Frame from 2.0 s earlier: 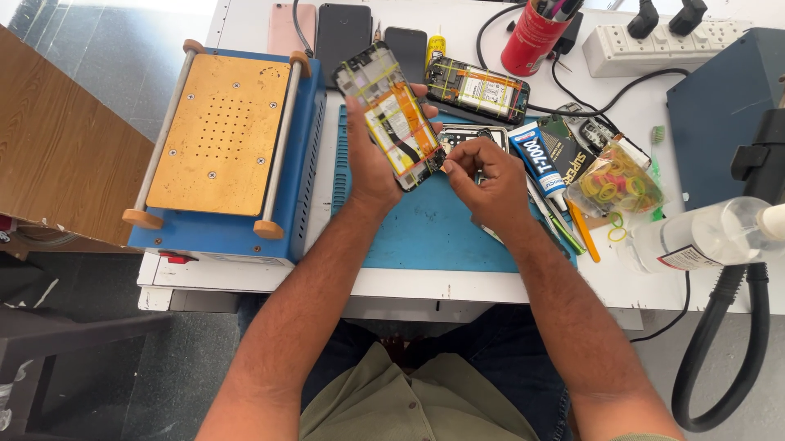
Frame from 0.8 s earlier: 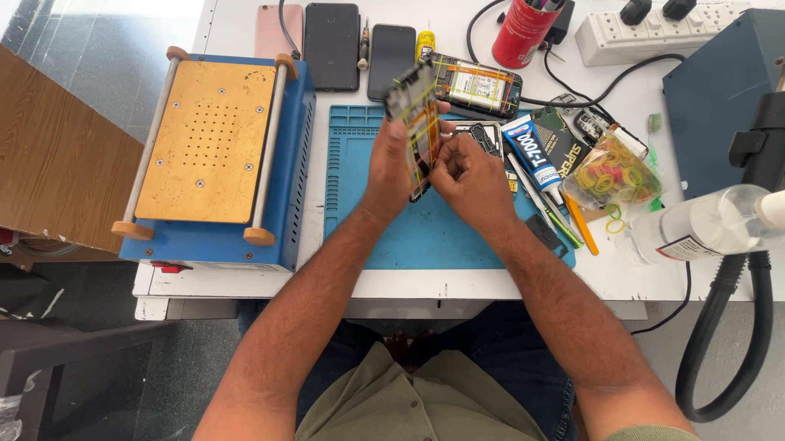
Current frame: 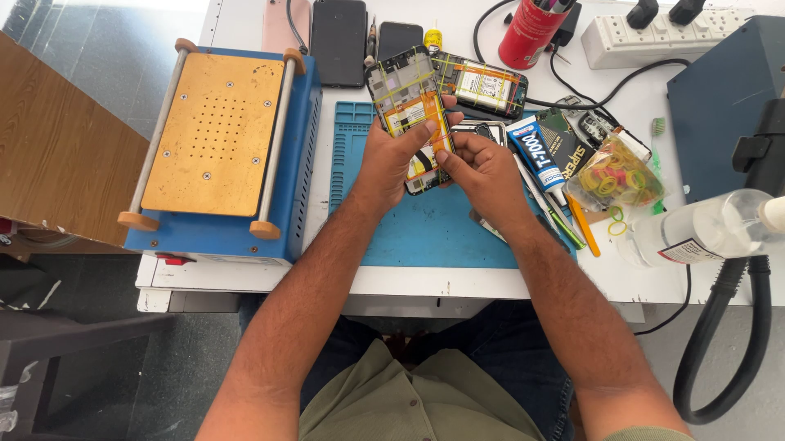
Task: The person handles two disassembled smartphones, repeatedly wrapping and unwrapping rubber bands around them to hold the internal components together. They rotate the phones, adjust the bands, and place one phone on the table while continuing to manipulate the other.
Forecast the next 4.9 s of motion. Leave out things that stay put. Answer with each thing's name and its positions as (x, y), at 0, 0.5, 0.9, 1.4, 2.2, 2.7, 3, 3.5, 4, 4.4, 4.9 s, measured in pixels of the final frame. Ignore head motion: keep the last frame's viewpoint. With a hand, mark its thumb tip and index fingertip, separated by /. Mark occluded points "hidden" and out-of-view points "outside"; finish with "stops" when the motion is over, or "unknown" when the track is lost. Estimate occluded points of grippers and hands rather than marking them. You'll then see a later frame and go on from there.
right hand: (441, 154)/(433, 147) (444, 155)/(438, 148) (446, 156)/(442, 147) (447, 157)/(441, 149) (448, 157)/(443, 149) (446, 156)/(452, 117) (446, 154)/(443, 118) stops

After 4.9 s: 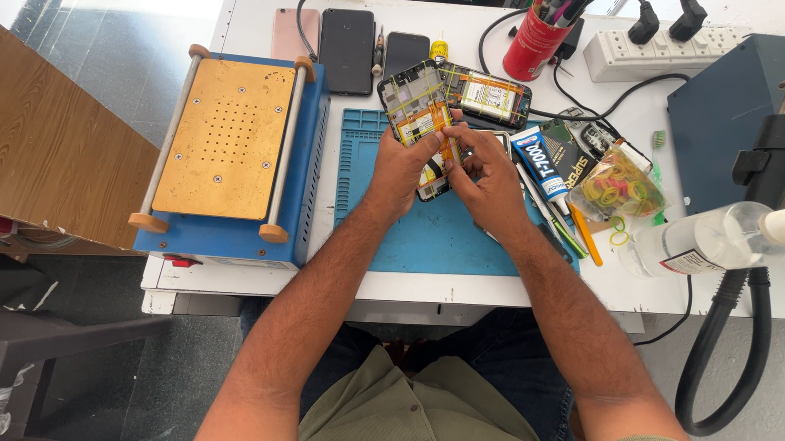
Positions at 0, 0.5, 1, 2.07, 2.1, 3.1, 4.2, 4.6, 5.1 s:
disassembled smartphone wrapped in rubber bands: (421, 129) (421, 129) (422, 128) (399, 116) (396, 115) (423, 120) (398, 119) (405, 117) (414, 120)
left hand: (442, 133)/(443, 110) (441, 134)/(443, 109) (441, 135)/(443, 108) (412, 114)/(407, 82) (412, 112)/(407, 81) (440, 130)/(443, 100) (407, 113)/(405, 81) (424, 117)/(426, 90) (432, 126)/(436, 99)
right hand: (449, 165)/(447, 131) (449, 164)/(447, 130) (449, 164)/(448, 131) (459, 169)/(461, 130) (462, 163)/(465, 132) (453, 169)/(456, 167) (472, 153)/(475, 150) (451, 171)/(453, 164) (447, 168)/(451, 165)

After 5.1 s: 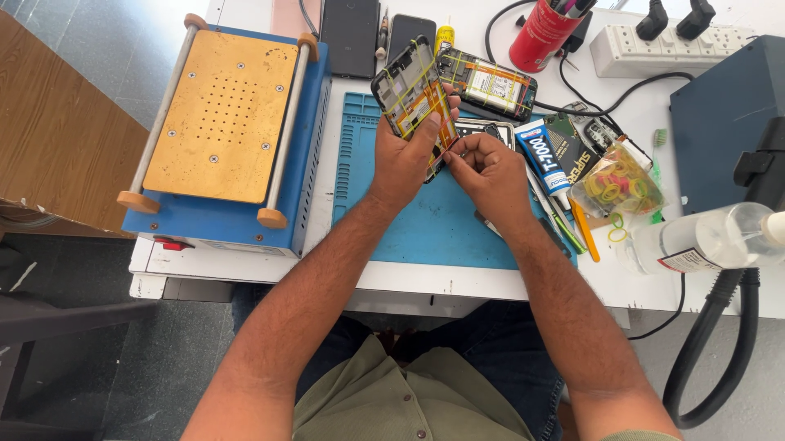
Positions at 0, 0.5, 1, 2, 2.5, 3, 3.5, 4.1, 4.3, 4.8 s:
disassembled smartphone wrapped in rubber bands: (417, 107) (416, 107) (394, 105) (410, 116) (400, 109) (421, 111) (411, 110) (413, 111) (412, 111) (424, 115)
left hand: (436, 114)/(441, 87) (436, 112)/(441, 85) (400, 97)/(414, 77) (397, 101)/(432, 94) (396, 99)/(422, 82) (436, 123)/(429, 87) (417, 113)/(429, 91) (419, 115)/(430, 89) (418, 114)/(429, 88) (414, 95)/(445, 98)
right hand: (449, 158)/(452, 155) (458, 160)/(463, 160) (469, 143)/(473, 140) (461, 155)/(467, 134) (467, 148)/(465, 130) (450, 153)/(454, 146) (460, 162)/(465, 159) (460, 160)/(467, 158) (458, 160)/(466, 157) (458, 143)/(459, 136)

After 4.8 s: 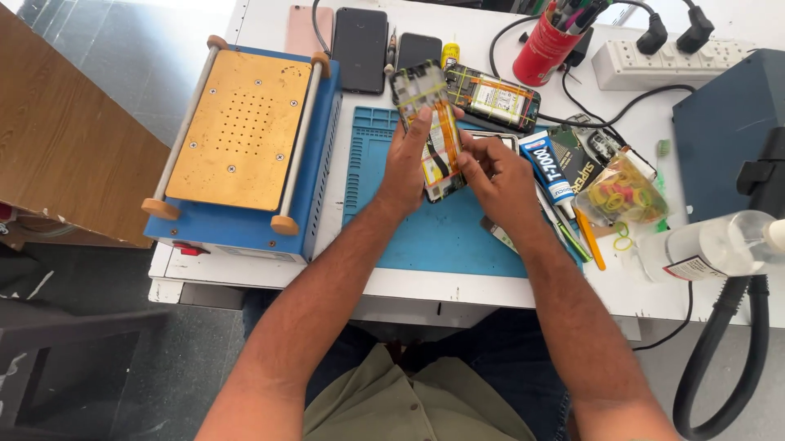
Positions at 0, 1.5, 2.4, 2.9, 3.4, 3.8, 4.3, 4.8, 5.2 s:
right hand: (464, 155)/(464, 148) (462, 158)/(463, 160) (461, 158)/(465, 165) stops

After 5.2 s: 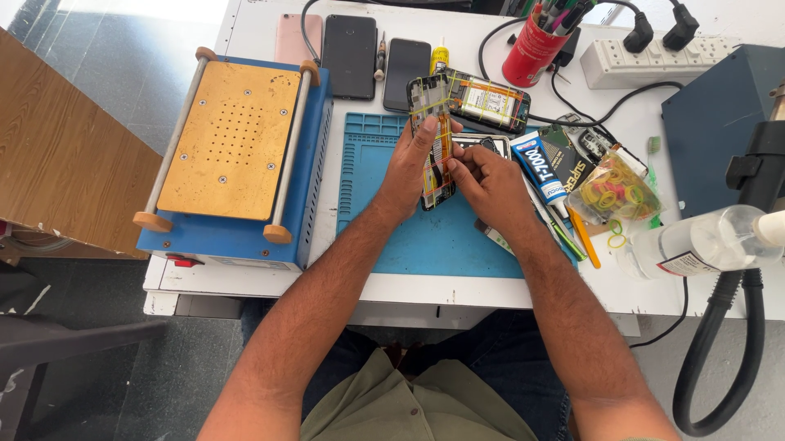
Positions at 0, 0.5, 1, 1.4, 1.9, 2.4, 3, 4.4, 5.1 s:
disassembled smartphone wrapped in rubber bands: (432, 141) (431, 141) (432, 141) (431, 140) (432, 142) (433, 142) (432, 141) (448, 148) (450, 151)
left hand: (424, 120)/(452, 126) (423, 120)/(453, 128) (424, 120)/(453, 128) (424, 117)/(451, 128) (423, 119)/(451, 128) (425, 119)/(452, 127) (425, 118)/(455, 127) (414, 116)/(471, 131) (421, 122)/(467, 135)
right hand: (451, 164)/(456, 170) (451, 165)/(456, 172) (450, 165)/(455, 171) (450, 162)/(453, 165) (450, 163)/(453, 170) (451, 163)/(454, 166) (452, 164)/(457, 172) (487, 138)/(474, 135) (476, 147)/(472, 141)

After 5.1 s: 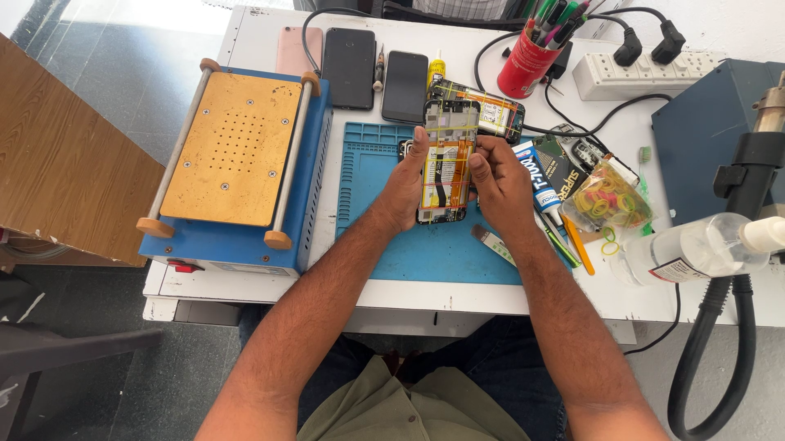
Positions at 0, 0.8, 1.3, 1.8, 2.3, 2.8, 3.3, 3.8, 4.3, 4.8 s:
disassembled smartphone wrapped in rubber bands: (448, 160) (448, 163) (448, 163) (449, 162) (448, 163) (448, 163) (427, 139) (452, 130) (462, 132) (517, 138)
left hand: (419, 132)/(464, 145) (423, 136)/(464, 148) (424, 136)/(466, 149) (426, 136)/(467, 151) (424, 135)/(466, 150) (409, 128)/(472, 144) (407, 122)/(433, 119) (422, 124)/(431, 111) (435, 135)/(441, 116) (461, 144)/(462, 120)
right hand: (473, 157)/(469, 150) (473, 157)/(468, 149) (472, 157)/(468, 149) (472, 157)/(468, 148) (472, 157)/(467, 148) (492, 156)/(472, 152) (440, 193)/(450, 138) (484, 149)/(481, 129) (446, 181)/(492, 108) (515, 155)/(504, 142)

